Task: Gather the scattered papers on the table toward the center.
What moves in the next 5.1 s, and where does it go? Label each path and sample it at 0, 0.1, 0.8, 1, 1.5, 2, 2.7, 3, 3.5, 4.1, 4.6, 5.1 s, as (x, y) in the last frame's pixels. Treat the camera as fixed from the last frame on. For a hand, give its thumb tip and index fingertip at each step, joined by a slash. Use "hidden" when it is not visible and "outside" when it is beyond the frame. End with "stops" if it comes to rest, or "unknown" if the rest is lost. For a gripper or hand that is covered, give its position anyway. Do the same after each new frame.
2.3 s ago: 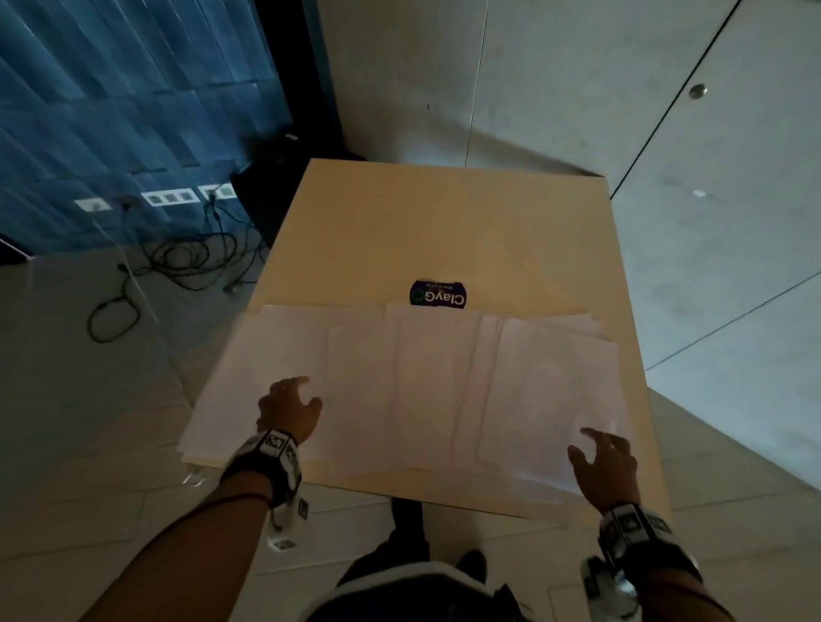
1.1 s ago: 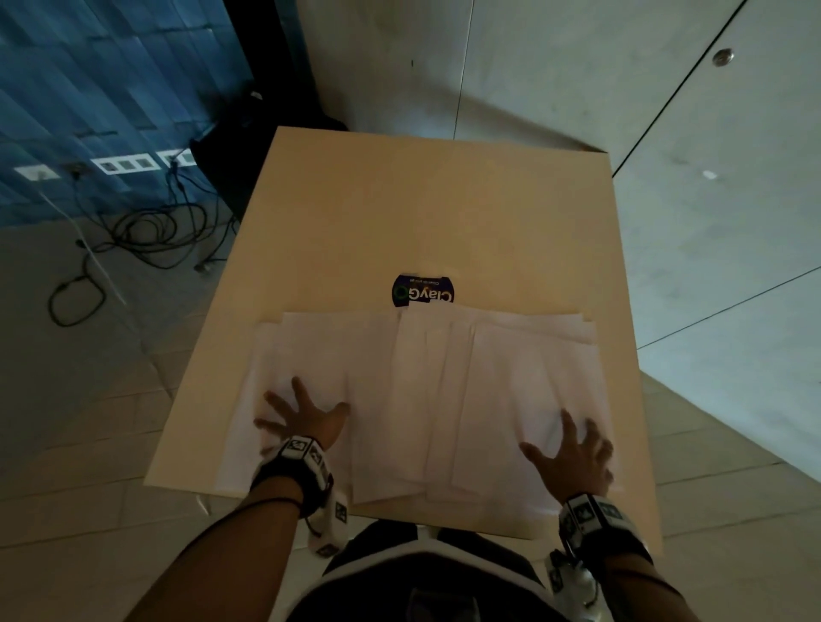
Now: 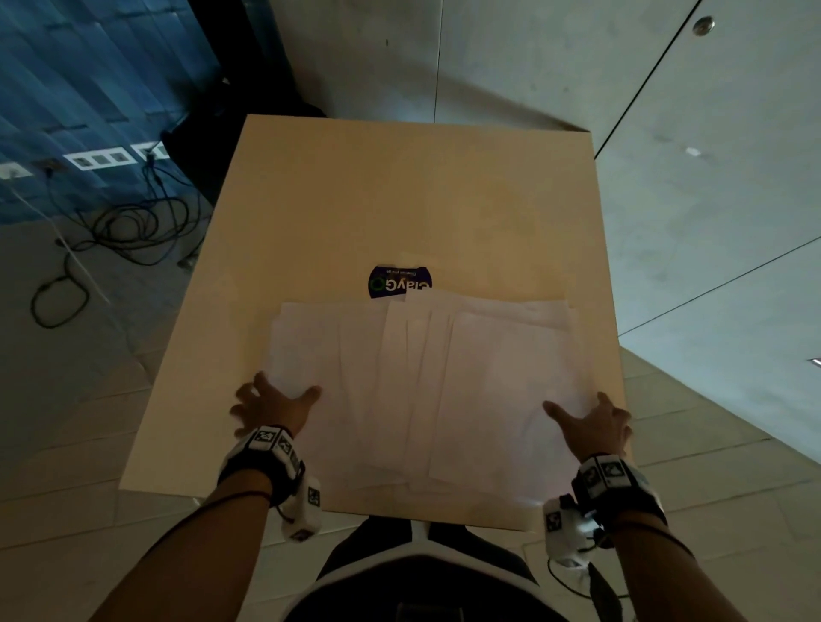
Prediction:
left hand: (322, 387)/(264, 376) (320, 389)/(260, 383) (349, 384)/(299, 376) (344, 381)/(300, 377) (355, 383)/(315, 371) (346, 377)/(293, 376) (359, 388)/(297, 375) (359, 384)/(306, 377) (337, 381)/(267, 354) (349, 387)/(298, 370) stops
right hand: (546, 407)/(601, 398) (543, 404)/(589, 399) (522, 393)/(556, 390) (528, 391)/(562, 387) (519, 381)/(543, 384) (507, 402)/(556, 396) (510, 399)/(554, 398) (511, 394)/(550, 397) (523, 398)/(565, 393) (504, 390)/(540, 391) (499, 385)/(536, 391) (486, 383)/(535, 386)

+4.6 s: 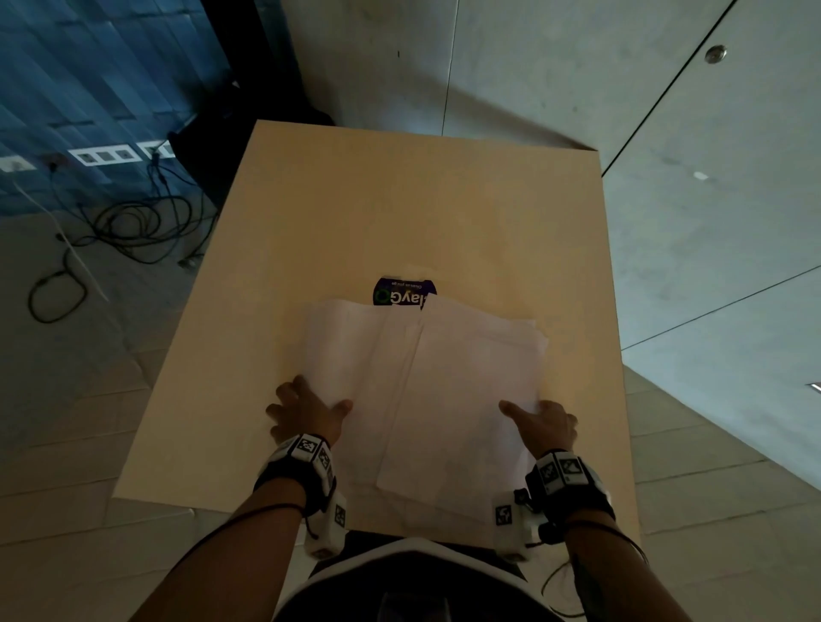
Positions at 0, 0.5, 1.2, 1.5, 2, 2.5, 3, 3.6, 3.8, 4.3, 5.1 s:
left hand: (350, 401)/(297, 380) (350, 401)/(300, 382) (350, 400)/(299, 381) (350, 400)/(299, 381) (349, 401)/(298, 381) (348, 400)/(299, 382) (353, 391)/(316, 388) (351, 396)/(319, 386) (379, 405)/(348, 387) stops
right hand: (502, 403)/(538, 410) (489, 400)/(537, 405) (472, 387)/(512, 396) (484, 390)/(525, 397) (473, 392)/(501, 396) (468, 385)/(494, 393) (474, 397)/(505, 400) (481, 400)/(506, 405) (452, 404)/(470, 410) (464, 403)/(466, 413) (449, 393)/(467, 404)

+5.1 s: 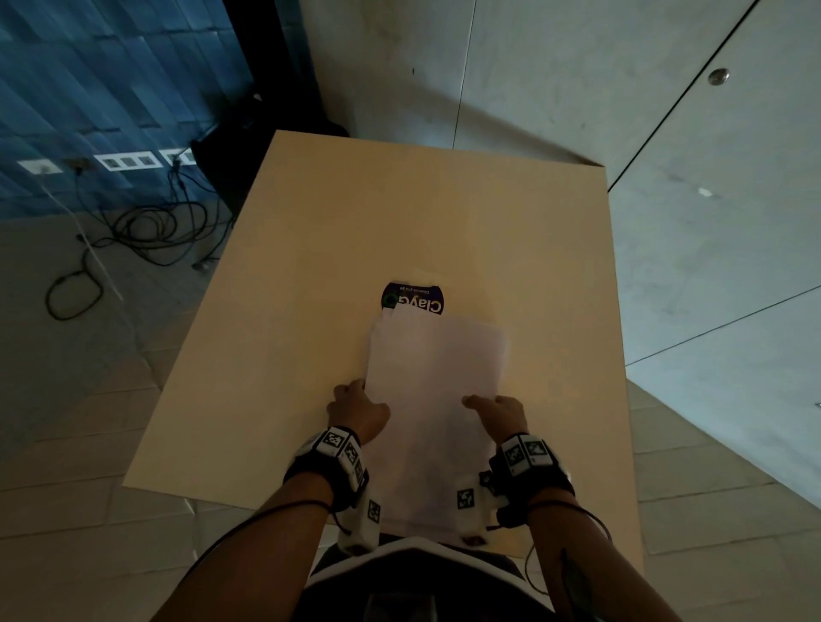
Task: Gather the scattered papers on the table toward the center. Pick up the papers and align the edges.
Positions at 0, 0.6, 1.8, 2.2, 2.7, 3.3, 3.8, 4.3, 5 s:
white paper sheets: (432, 419) (428, 418) (433, 428) (434, 431) (427, 414) (469, 322) (463, 338) (459, 335) (458, 347)
left hand: (386, 406)/(360, 385) (386, 409)/(361, 387) (384, 414)/(363, 389) (386, 418)/(367, 394) (379, 400)/(344, 370) (390, 331)/(385, 299) (392, 333)/(390, 303) (393, 351)/(389, 318) (390, 356)/(386, 321)
right hand: (454, 395)/(471, 407) (449, 403)/(484, 407) (446, 421)/(466, 405) (465, 430)/(471, 414) (471, 432)/(461, 403) (523, 367)/(526, 340) (526, 364)/(526, 340) (511, 374)/(513, 355) (519, 382)/(523, 359)

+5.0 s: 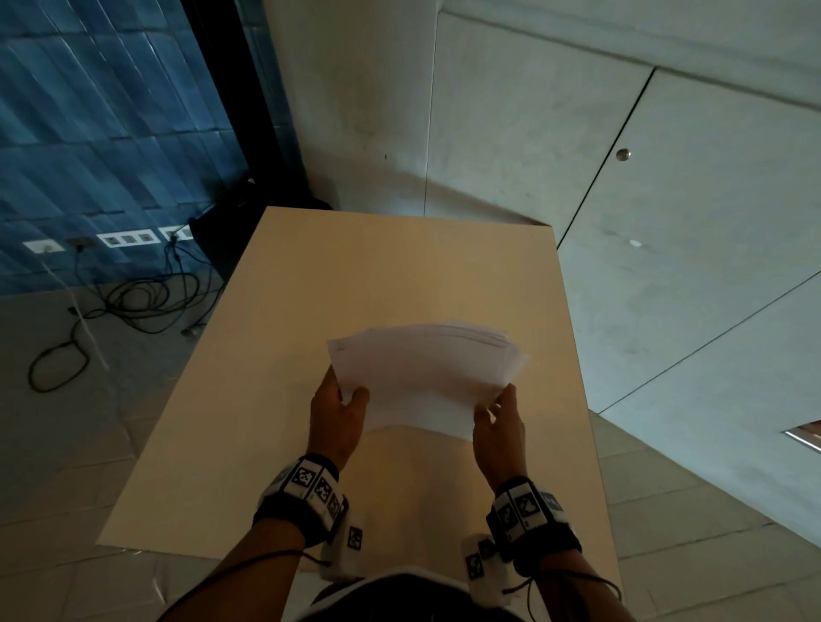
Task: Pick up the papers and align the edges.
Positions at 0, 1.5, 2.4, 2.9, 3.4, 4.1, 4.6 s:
left hand: (363, 389)/(359, 358) (348, 345)/(358, 346) (377, 376)/(358, 348) (374, 372)/(366, 348) (370, 386)/(366, 360) (372, 390)/(369, 376) (377, 352)/(387, 341)
right hand: (480, 407)/(482, 386) (501, 344)/(484, 351) (469, 376)/(479, 361) (476, 382)/(482, 364) (486, 402)/(486, 377) (482, 415)/(473, 400) (495, 405)/(542, 371)

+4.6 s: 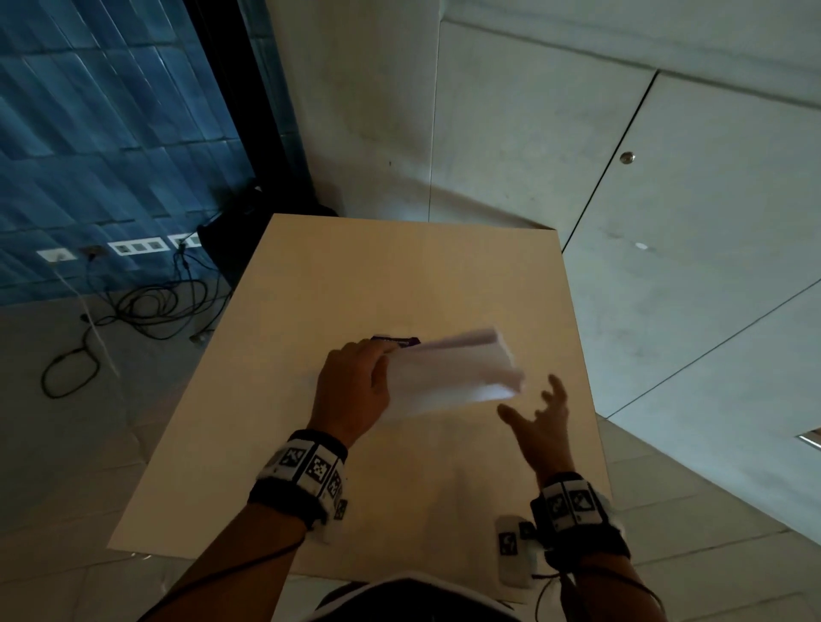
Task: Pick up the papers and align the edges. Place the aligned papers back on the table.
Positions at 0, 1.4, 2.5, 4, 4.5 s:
left hand: (382, 357)/(392, 346) (369, 356)/(367, 352) (369, 387)/(360, 372) (359, 378)/(352, 366) (349, 369)/(347, 367)
right hand: (501, 409)/(548, 375) (491, 408)/(504, 388) (497, 416)/(502, 403) (505, 369)/(500, 370) (518, 352)/(505, 373)

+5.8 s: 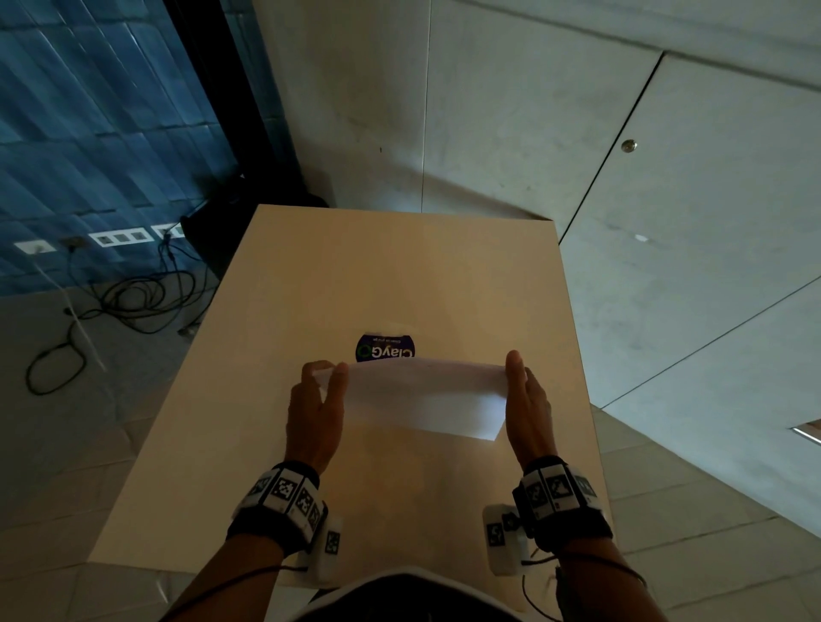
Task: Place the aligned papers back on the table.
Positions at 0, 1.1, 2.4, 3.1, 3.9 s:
white paper sheets: (418, 396) (424, 386) (421, 391) (394, 395) (388, 386)
left hand: (341, 367)/(340, 368) (351, 341)/(343, 324) (363, 384)/(363, 358) (343, 360)/(340, 357) (327, 368)/(328, 364)
right hand: (517, 355)/(496, 378) (500, 402)/(502, 386) (472, 376)/(460, 365) (432, 371)/(435, 364) (451, 394)/(456, 382)

